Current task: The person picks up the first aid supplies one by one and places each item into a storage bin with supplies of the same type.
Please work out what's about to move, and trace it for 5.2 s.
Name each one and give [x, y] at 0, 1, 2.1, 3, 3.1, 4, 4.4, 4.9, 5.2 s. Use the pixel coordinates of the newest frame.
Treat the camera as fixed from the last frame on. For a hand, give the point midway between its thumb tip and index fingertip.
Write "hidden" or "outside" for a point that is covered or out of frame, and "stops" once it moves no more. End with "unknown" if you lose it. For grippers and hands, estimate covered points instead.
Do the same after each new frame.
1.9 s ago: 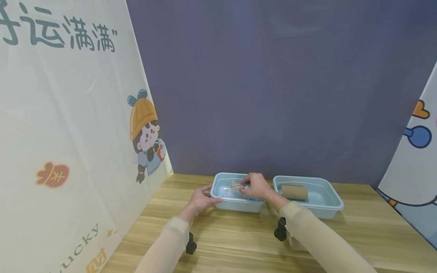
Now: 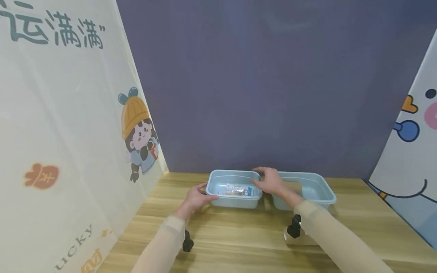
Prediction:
left hand: [214, 191] [213, 191] [213, 191] [213, 191] [213, 191] [213, 190] [213, 189] [225, 185] [235, 185]
right hand: [255, 175] [280, 173] [305, 178] [322, 184] [322, 186] [323, 192] stops

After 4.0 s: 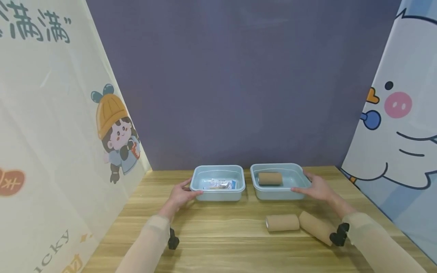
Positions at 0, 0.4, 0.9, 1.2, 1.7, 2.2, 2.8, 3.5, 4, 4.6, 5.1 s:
left hand: [198, 186] [198, 185] [209, 180] [219, 179] [234, 179] [247, 184] [258, 190] [269, 195] [275, 201] [280, 208] [284, 212]

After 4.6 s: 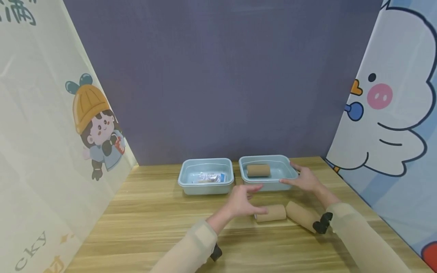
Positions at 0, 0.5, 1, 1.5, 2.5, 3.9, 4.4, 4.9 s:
shorter tan bandage roll: [270, 213] [270, 213] [270, 213] [270, 213] [272, 215] [271, 203] [271, 190] [267, 179]
left hand: [269, 200] [273, 204] [275, 209] [276, 212] [274, 218] [272, 203] [272, 191] [268, 180]

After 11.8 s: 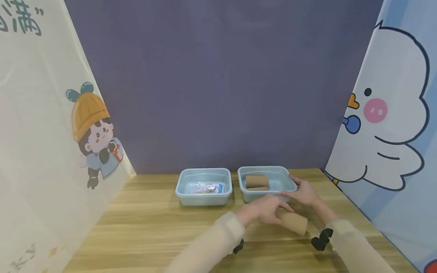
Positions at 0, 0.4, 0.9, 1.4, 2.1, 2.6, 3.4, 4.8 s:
longer tan bandage roll: [292, 221] [283, 198] [273, 178] [270, 180] [269, 181] [270, 181] [274, 181] [275, 179]
left hand: [294, 221] [285, 198] [274, 179] [272, 181] [270, 182] [271, 183] [275, 182] [234, 168]

